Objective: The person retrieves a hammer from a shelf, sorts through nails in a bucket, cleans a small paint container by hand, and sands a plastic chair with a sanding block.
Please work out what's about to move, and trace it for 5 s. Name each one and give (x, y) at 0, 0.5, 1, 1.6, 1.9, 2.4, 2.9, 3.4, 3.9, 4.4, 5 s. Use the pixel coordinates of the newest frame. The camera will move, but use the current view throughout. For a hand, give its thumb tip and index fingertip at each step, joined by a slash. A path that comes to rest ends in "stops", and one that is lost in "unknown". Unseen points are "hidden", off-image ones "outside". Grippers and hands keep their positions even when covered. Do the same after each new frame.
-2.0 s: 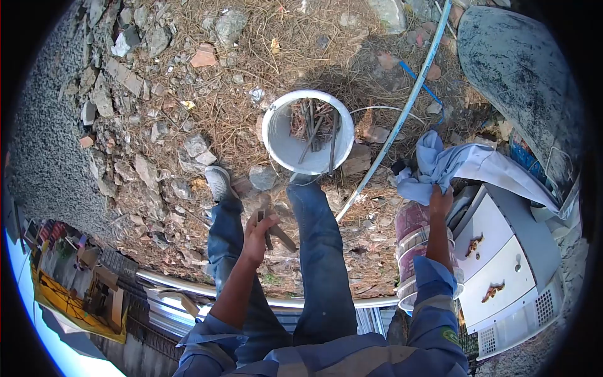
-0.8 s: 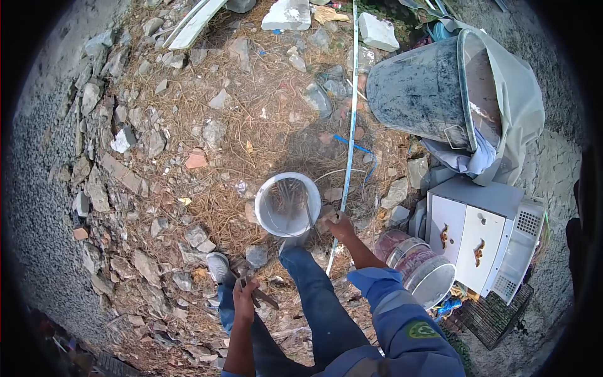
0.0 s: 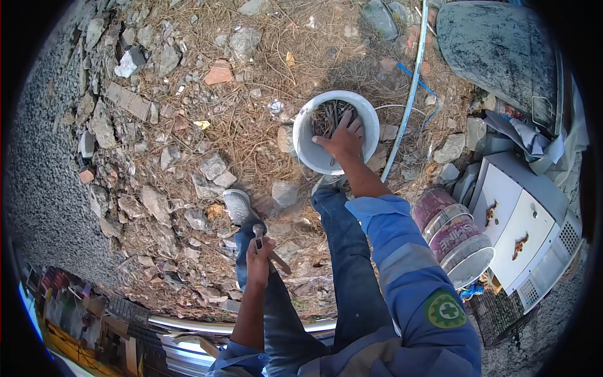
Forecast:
hammer with wooden handle: (269, 249) (285, 247) (276, 244) (273, 238) (270, 236) (273, 241) (269, 240) (272, 239) (278, 238) (300, 232) (349, 225)
bunch of metal rods: (334, 123) (334, 123) (335, 127) (333, 126) (335, 125) (349, 135) (351, 136) (344, 146) (337, 174) (357, 151) (363, 161)
left hand: (269, 241)/(269, 242) (292, 239)/(290, 240) (282, 235)/(280, 235) (281, 229)/(277, 231) (278, 227)/(274, 230) (280, 231)/(276, 234) (276, 232)/(271, 234) (278, 230)/(274, 232) (285, 229)/(280, 231) (309, 222)/(303, 223) (356, 205)/(347, 208)
right hand: (318, 139)/(352, 112) (328, 143)/(350, 113) (336, 131)/(350, 114) (325, 145)/(343, 129) (322, 142)/(343, 139) (338, 147)/(344, 150) (347, 153)/(359, 152) (342, 169)/(345, 174) (330, 195)/(331, 195) (343, 178)/(345, 178) (355, 183)/(349, 184)

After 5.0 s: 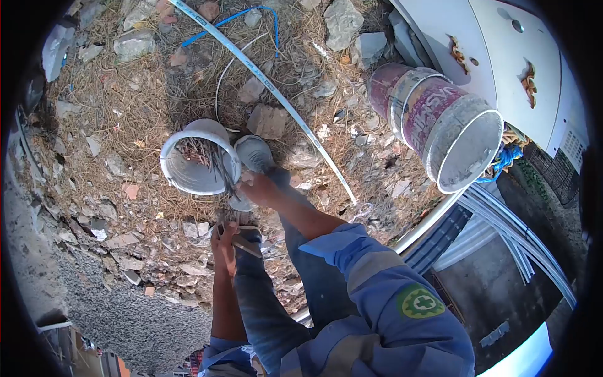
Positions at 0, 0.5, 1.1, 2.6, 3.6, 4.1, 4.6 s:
hammer with wooden handle: (240, 241) (292, 214) (294, 223) (280, 242) (237, 333) (273, 355) (313, 365)
bunch of metal rods: (222, 170) (208, 165) stops
pink-labelled bucket with white interior: (450, 132) (450, 132) (444, 215) (358, 81) stops
stained bucket with brown residue: (398, 96) (398, 96) (398, 96) (358, 166) (272, 235) (283, 346) (317, 282)
left hand: (231, 224)/(233, 227) (298, 192)/(293, 195) (312, 201)/(298, 204) (285, 221)/(277, 218) (222, 336)/(227, 333) (270, 357)/(269, 348) (314, 365)/(309, 363)
right hand: (240, 186)/(246, 181) (380, 161)/(365, 154) (424, 270)/(418, 256) (351, 202)/(349, 200) (303, 295)/(305, 281) (321, 340)/(319, 327) (336, 282)/(332, 273)

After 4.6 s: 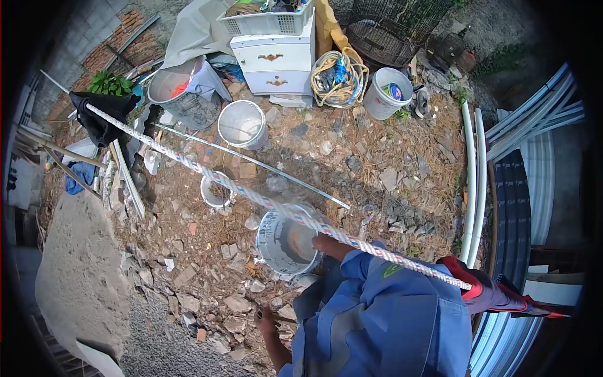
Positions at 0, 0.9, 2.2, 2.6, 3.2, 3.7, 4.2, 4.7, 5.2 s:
hammer with wooden handle: (273, 317) (285, 292) (365, 102) (392, 92) (385, 98) (386, 95) (395, 94) (375, 115) (308, 202)
stained bucket with brown residue: (290, 241) (310, 179) (284, 150) stops
orange can with blue lid: (395, 91) (395, 91) (395, 91) (397, 93) (415, 88) (427, 91) (410, 74) (377, 66) hidden
small paint pail with blue drips: (387, 91) (387, 91) (387, 91) (387, 91) (392, 94) (395, 94) (391, 88) (363, 98) (310, 149)
left hand: (266, 306)/(267, 310) (292, 287)/(291, 294) (373, 105)/(365, 105) (392, 87)/(389, 92) (390, 90)/(384, 95) (390, 89)/(384, 92) (389, 86)/(385, 93) (360, 105)/(368, 114) (283, 216)/(292, 212)
right hand: (313, 243)/(313, 241) (323, 193)/(325, 194) (398, 102)/(397, 104) (396, 88)/(403, 98) (415, 83)/(425, 84) (429, 85)/(438, 87) (414, 68)/(424, 66) (376, 101)/(377, 98) (287, 133)/(286, 143)

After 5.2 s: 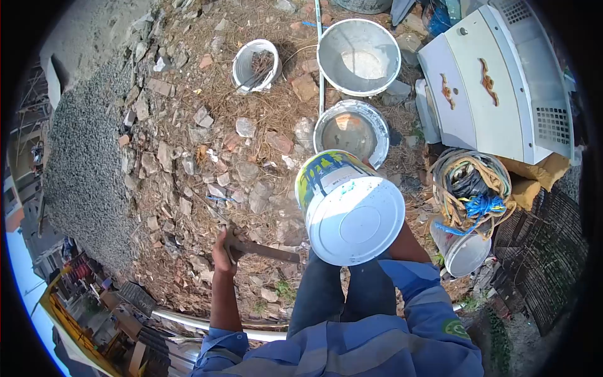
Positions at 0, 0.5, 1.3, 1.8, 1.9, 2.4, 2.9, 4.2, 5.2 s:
hammer with wooden handle: (256, 249) (228, 247) (154, 227) (122, 263) (116, 269) (125, 288) (127, 292) (93, 294) (81, 275)
small paint pail with blue drips: (347, 205) (298, 179) (172, 173) (131, 199) (121, 201) (106, 217) (133, 259) (89, 289) (79, 267)
left hand: (221, 228)/(237, 231) (205, 229)/(219, 229) (153, 234)/(156, 228) (124, 267)/(125, 264) (119, 273)/(119, 269) (126, 291)/(127, 288) (132, 299)/(131, 296) (95, 297)/(95, 295) (80, 273)/(81, 273)
right hand: (363, 159)/(345, 163) (283, 141)/(281, 150) (153, 172)/(160, 174) (122, 200)/(130, 202) (115, 206)/(123, 207) (118, 233)/(124, 232) (123, 256)/(128, 255) (87, 290)/(87, 291) (75, 273)/(76, 271)

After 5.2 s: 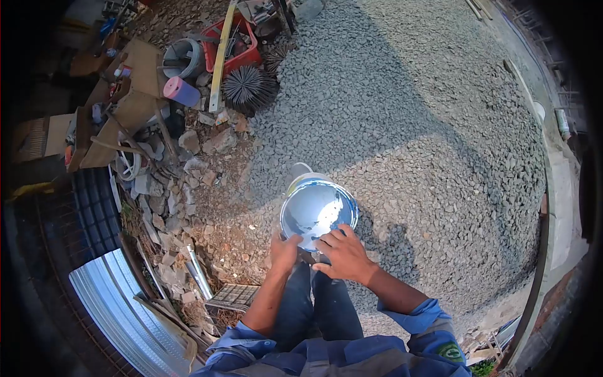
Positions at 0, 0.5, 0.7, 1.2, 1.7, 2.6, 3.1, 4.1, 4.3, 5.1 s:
hammer with wooden handle: (287, 247) (308, 109) (326, 68) outside outside outside outside outside outside outside
small paint pail with blue drips: (318, 212) (348, 120) (365, 81) (374, 5) outside outside outside outside outside outside
left hand: (298, 236)/(290, 227) (323, 122)/(307, 112) (340, 77)/(324, 69) outside outside outside outside outside outside outside
right hand: (319, 265)/(319, 244) (327, 119)/(323, 122) (334, 88)/(331, 88) (352, 5)/(350, 10) outside outside outside outside outside outside

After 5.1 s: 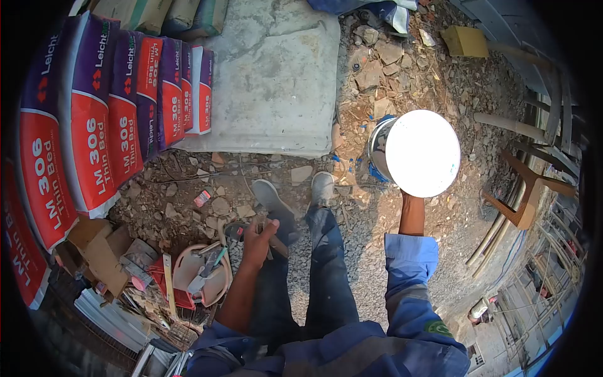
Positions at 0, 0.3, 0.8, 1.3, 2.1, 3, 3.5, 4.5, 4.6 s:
hammer with wooden handle: (271, 238) (269, 234) (275, 235) (282, 228) (269, 212) (257, 240) (251, 268) (131, 286) (126, 282)
small paint pail with blue drips: (416, 153) (453, 171) (383, 101) (333, 136) (307, 175) (333, 152) (400, 188) (110, 236) (91, 232)
left hand: (275, 222)/(271, 221) (273, 219)/(269, 218) (283, 220)/(279, 219) (268, 202)/(274, 208) (286, 204)/(264, 198) (265, 228)/(256, 234) (252, 258)/(245, 241) (124, 280)/(131, 282) (120, 275)/(126, 277)
right hand: (434, 162)/(423, 151) (465, 170)/(454, 157) (400, 159)/(408, 142) (322, 176)/(324, 167) (301, 207)/(302, 184) (351, 156)/(349, 152) (436, 169)/(405, 164) (99, 226)/(105, 223) (87, 231)/(91, 227)

